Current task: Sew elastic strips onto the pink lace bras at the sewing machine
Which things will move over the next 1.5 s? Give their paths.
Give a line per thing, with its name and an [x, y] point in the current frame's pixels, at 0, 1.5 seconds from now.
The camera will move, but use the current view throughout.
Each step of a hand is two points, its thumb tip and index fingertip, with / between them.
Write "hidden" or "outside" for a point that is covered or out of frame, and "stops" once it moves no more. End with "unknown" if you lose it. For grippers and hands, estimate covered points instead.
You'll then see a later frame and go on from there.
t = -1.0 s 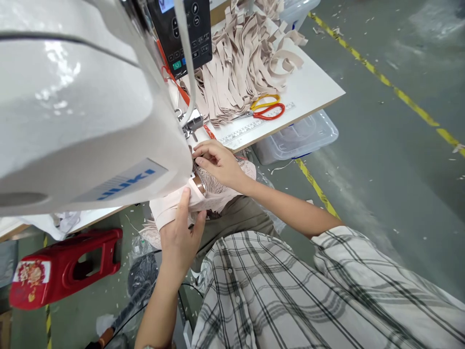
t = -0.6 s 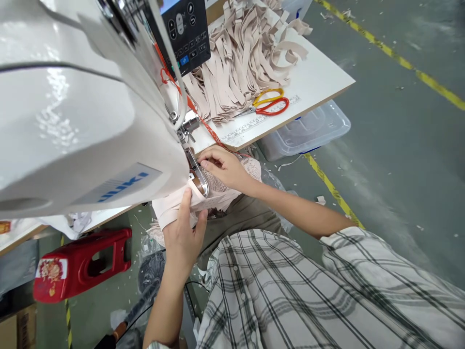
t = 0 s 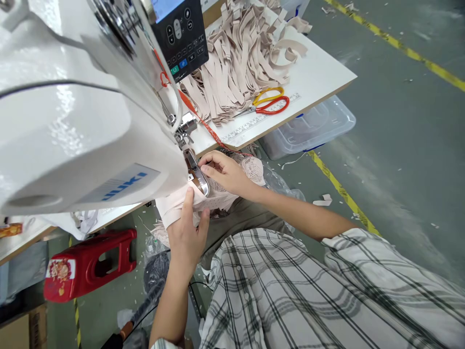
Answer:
pink lace bra: [212, 194] [222, 209]
left hand: [205, 210]/[189, 188] [223, 231]/[227, 233]
right hand: [203, 167]/[200, 167] [234, 220]/[238, 225]

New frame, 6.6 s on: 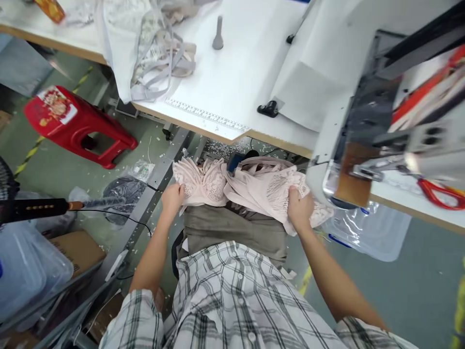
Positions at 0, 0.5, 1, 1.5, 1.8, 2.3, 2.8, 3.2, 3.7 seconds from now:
pink lace bra: [251, 189] [323, 278] [439, 294] [422, 268] [415, 270] [410, 234] [367, 228] [372, 250] [368, 246]
left hand: [182, 185]/[179, 192] [309, 272]/[284, 285] [453, 256]/[390, 247] [424, 249]/[383, 251] [437, 254]/[410, 244] [430, 212]/[420, 186] [375, 204]/[374, 180] [387, 209]/[401, 179] [394, 210]/[412, 177]
right hand: [293, 188]/[294, 185] outside/[316, 316] outside outside outside outside outside outside/[449, 178] outside/[451, 177]

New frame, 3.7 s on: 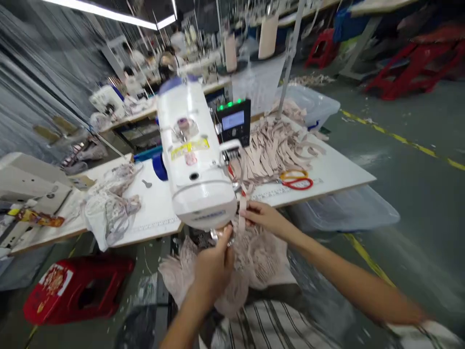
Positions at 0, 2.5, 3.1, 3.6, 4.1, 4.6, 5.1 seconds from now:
pink lace bra: [232, 276] [232, 264] [235, 264] [235, 258] [232, 259] [229, 257] [228, 255]
left hand: [230, 248]/[229, 226] [225, 234]/[230, 231] [226, 234]/[231, 231] [222, 238]/[226, 235] [218, 239]/[223, 236] [212, 238]/[210, 233] [217, 240]/[215, 238]

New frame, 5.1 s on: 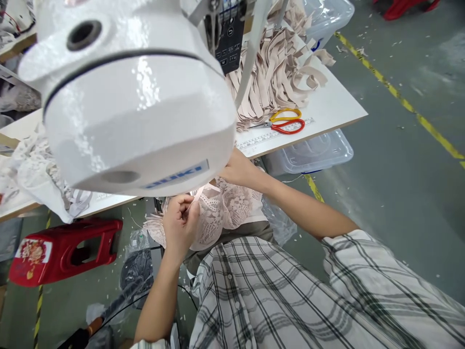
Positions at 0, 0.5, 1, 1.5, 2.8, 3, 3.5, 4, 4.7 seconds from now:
pink lace bra: [208, 216] [215, 203] [218, 201] [220, 196] [222, 197] [221, 198] [215, 200] [212, 202] [259, 242]
left hand: [194, 202]/[192, 199] [227, 211]/[217, 191] [222, 208]/[217, 187] [221, 205]/[217, 184] [212, 208]/[203, 191] [202, 206]/[193, 192] [184, 203]/[181, 193] [189, 193]/[187, 186] [248, 232]/[255, 233]

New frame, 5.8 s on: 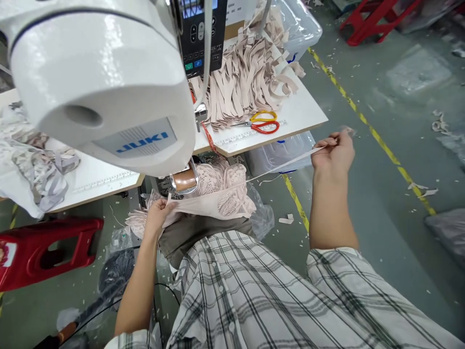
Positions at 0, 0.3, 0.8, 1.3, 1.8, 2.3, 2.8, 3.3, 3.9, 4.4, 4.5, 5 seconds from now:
pink lace bra: [218, 202] [218, 202] [210, 218] [209, 220] [210, 219] [219, 213] [215, 219] [213, 214] [212, 214] [208, 202] [208, 202] [200, 202]
pink elastic strip: [283, 165] [259, 192] [205, 206] [204, 203] [199, 207] [200, 207] [198, 202] [204, 195] [200, 197] [190, 182] [190, 181] [191, 177]
left hand: [179, 201]/[174, 206] [170, 196]/[170, 194] [202, 211]/[204, 209] [192, 210]/[197, 206] [192, 216]/[197, 216] [195, 203]/[198, 203] [192, 201]/[197, 200] [196, 204]/[200, 203] [197, 200]/[198, 204] [180, 195]/[186, 186] [176, 196]/[186, 186] [175, 193]/[184, 181]
right hand: [340, 119]/[344, 136] [254, 164]/[258, 164] [205, 210]/[205, 205] [208, 207]/[206, 209] [204, 223]/[202, 225] [203, 212]/[197, 215] [204, 201]/[199, 203] [205, 197]/[205, 204] [203, 201]/[200, 203] [193, 179]/[199, 184] [192, 178]/[201, 183] [195, 183]/[187, 177]

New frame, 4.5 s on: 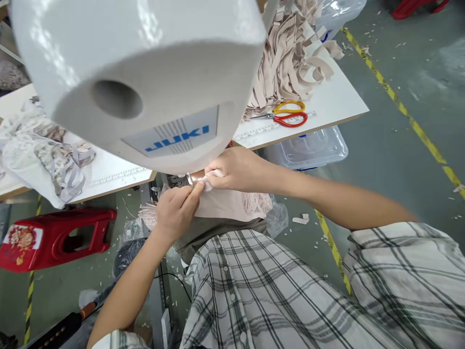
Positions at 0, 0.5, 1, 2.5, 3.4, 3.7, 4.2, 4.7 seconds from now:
pink lace bra: [229, 203] [220, 202] [220, 199] [227, 187] [215, 241] [193, 228] [204, 225] [213, 220]
left hand: [193, 195]/[203, 184] [192, 192]/[202, 179] [195, 192]/[204, 179] [197, 190]/[200, 180] [186, 214]/[194, 219] [168, 215]/[171, 219] [189, 207]/[194, 206] [198, 203]/[203, 210]
right hand: [212, 177]/[222, 182] [214, 181]/[205, 175] [218, 184]/[212, 164] [213, 165]/[204, 158] [208, 245]/[209, 241] [183, 202]/[186, 202] [200, 214]/[196, 207] [204, 207]/[200, 206]

